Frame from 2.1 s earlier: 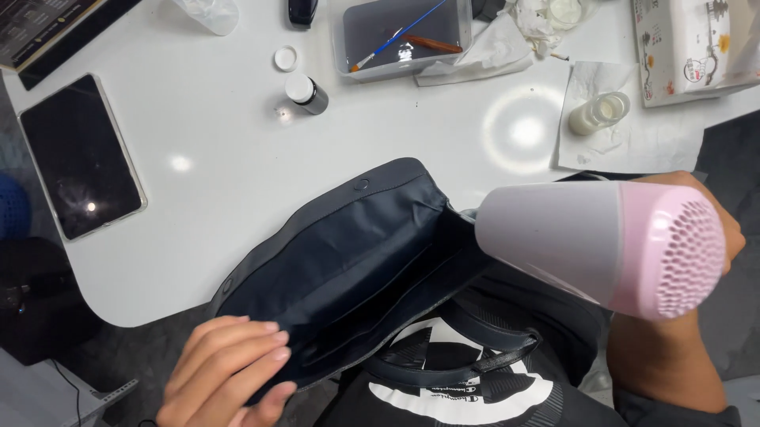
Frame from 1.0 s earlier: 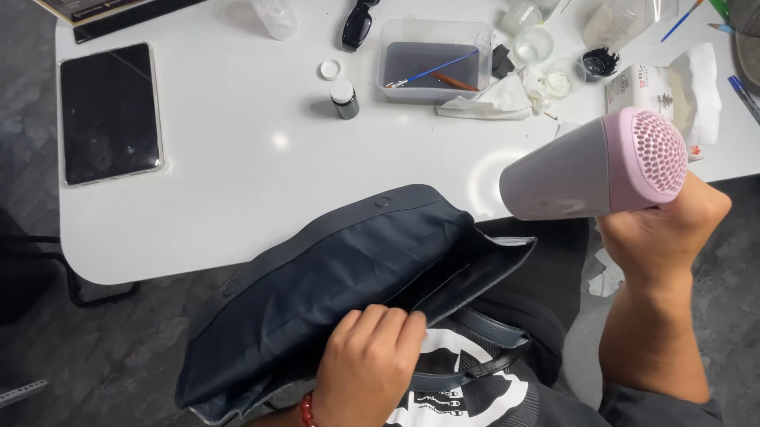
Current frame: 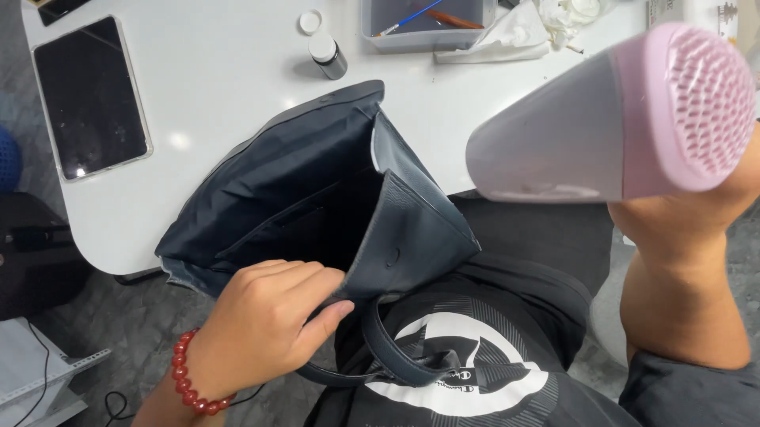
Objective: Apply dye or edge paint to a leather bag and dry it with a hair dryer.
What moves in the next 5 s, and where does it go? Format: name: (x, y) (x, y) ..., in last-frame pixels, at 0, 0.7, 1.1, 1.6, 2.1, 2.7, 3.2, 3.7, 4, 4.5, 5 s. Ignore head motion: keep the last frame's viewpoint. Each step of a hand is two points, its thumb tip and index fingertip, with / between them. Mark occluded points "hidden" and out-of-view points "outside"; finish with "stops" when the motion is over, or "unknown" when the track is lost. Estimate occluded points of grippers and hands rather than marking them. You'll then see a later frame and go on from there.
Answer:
pink and white hair dryer: (617, 125) (462, 57) (434, 42) (414, 147) (463, 74) (482, 158) (513, 154) (658, 114) (562, 166) (551, 140) (530, 210)
dark navy leather bag: (327, 208) (325, 223) (325, 223) (314, 229) (305, 238) (289, 243) (296, 237) (309, 228) (308, 226) (304, 224) (290, 219)
left hand: (349, 311)/(335, 287) (403, 329)/(376, 319) (403, 329)/(376, 320) (406, 326)/(379, 317) (410, 328)/(390, 315) (413, 341)/(394, 326) (417, 332)/(398, 316) (428, 347)/(402, 332) (433, 349)/(403, 327) (429, 346)/(399, 325) (429, 325)/(381, 228)
right hand: (586, 116)/(621, 77) (498, 89)/(529, 62) (491, 79)/(502, 45) (468, 84)/(471, 55) (509, 94)/(528, 59) (532, 130)/(547, 93) (553, 128)/(593, 107) (642, 82)/(678, 52) (574, 128)/(605, 85) (551, 121)/(588, 83) (533, 178)/(564, 152)

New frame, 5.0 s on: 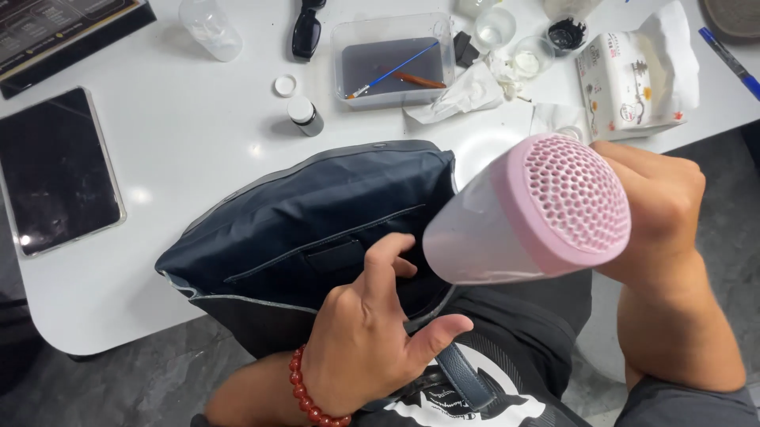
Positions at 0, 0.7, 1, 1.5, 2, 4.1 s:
pink and white hair dryer: (532, 213) (520, 103) (543, 70) (509, 117) (475, 118) (477, 144)
dark navy leather bag: (318, 240) (341, 245) (331, 238) (329, 242) (338, 229) (345, 231)
left hand: (462, 324)/(402, 242) (465, 313)/(432, 248) (464, 330)/(442, 253) (449, 330)/(450, 270) (433, 313)/(453, 276) (448, 338)/(459, 279)
right hand: (531, 187)/(555, 163) (544, 124)/(578, 111) (551, 112)/(590, 109) (529, 129)/(562, 121) (521, 126)/(525, 99) (560, 131)/(560, 114)

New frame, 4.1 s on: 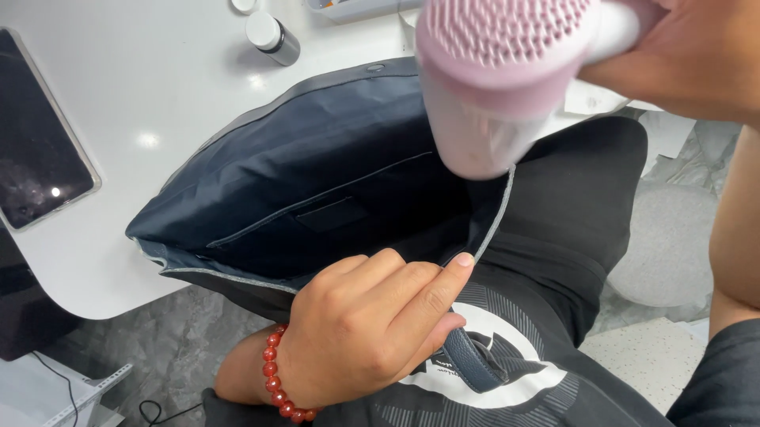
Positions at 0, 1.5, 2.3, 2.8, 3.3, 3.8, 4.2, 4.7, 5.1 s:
pink and white hair dryer: (499, 71) (443, 83) (509, 28) (479, 41) (518, 104) (492, 132) (476, 92) (480, 48) (474, 48)
dark navy leather bag: (330, 199) (334, 205) (331, 197) (333, 216) (324, 220) (323, 222) (330, 222) (331, 218) (332, 215)
left hand: (457, 318)/(469, 255) (459, 324)/(471, 257) (459, 321)/(471, 255) (454, 331)/(462, 263) (452, 332)/(459, 264) (452, 331)/(460, 263) (457, 333)/(463, 263) (461, 335)/(462, 265) (462, 338)/(465, 267)
right hand: (610, 45)/(612, 22) (528, 55)/outside (588, 48)/(602, 8) (553, 65)/(571, 33) (574, 80)/(624, 48) (560, 84)/(599, 59) (558, 74)/(568, 37) (575, 53)/(586, 15) (568, 43)/(563, 3)

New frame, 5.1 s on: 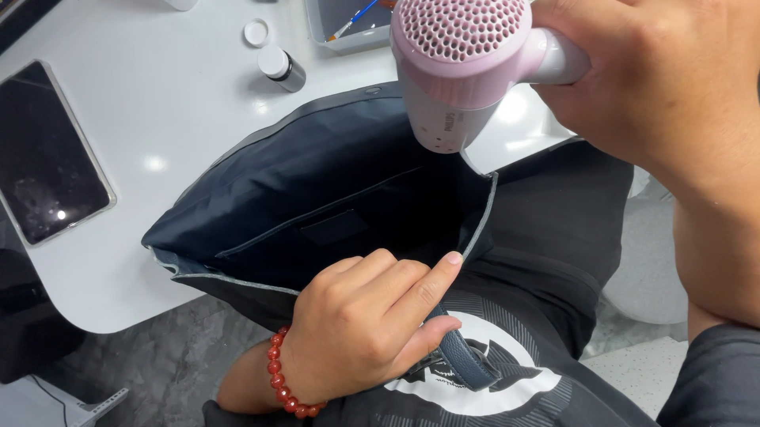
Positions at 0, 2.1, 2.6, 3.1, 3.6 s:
pink and white hair dryer: (458, 62) hidden hidden hidden (539, 93)
dark navy leather bag: (330, 211) (306, 221) stops

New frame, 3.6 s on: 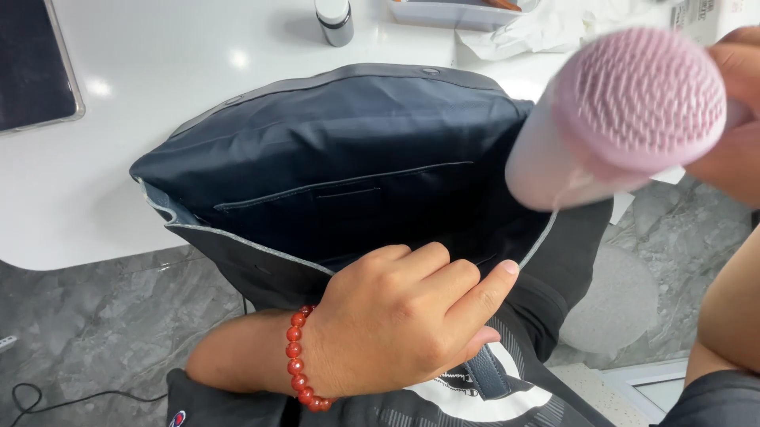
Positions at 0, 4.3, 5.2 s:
pink and white hair dryer: (617, 119) (618, 95) (564, 93)
dark navy leather bag: (347, 192) (399, 186) (403, 198)
left hand: (487, 341)/(509, 269) (479, 284)/(526, 251) (472, 289)/(525, 261)
right hand: (601, 102)/(632, 45) (634, 95)/(670, 62) (614, 101)/(644, 44)

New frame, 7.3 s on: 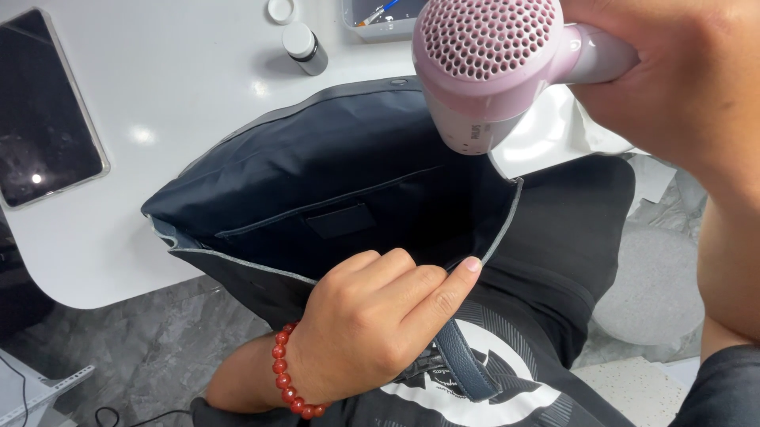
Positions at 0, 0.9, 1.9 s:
pink and white hair dryer: (487, 65) (578, 92) (540, 111)
right hand: (548, 61)/(547, 20) (591, 108)/(618, 48) (578, 107)/(589, 59)

